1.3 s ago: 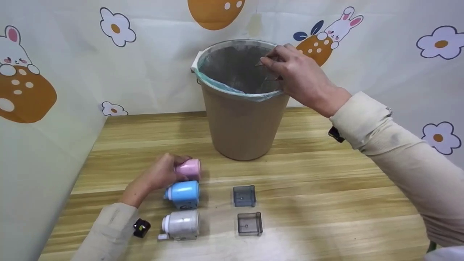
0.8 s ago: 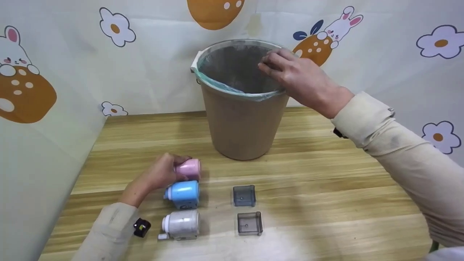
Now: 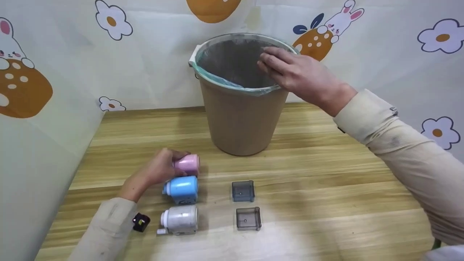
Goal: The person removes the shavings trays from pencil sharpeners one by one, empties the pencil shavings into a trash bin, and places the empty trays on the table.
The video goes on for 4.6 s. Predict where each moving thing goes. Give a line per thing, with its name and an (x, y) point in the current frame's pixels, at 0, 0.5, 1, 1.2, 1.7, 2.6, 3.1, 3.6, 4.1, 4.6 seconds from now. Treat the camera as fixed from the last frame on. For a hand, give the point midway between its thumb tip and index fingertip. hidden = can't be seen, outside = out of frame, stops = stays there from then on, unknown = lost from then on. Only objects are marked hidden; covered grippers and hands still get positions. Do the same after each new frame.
translucent pink shavings tray: (269, 74) (275, 68) (273, 67) (277, 66) (274, 74) (263, 116) (255, 128) (248, 142) (246, 153) (244, 165)
right hand: (266, 66) (276, 59) (280, 66) (282, 67) (279, 79) (268, 119) (260, 133) (252, 147) (250, 157) (248, 165)

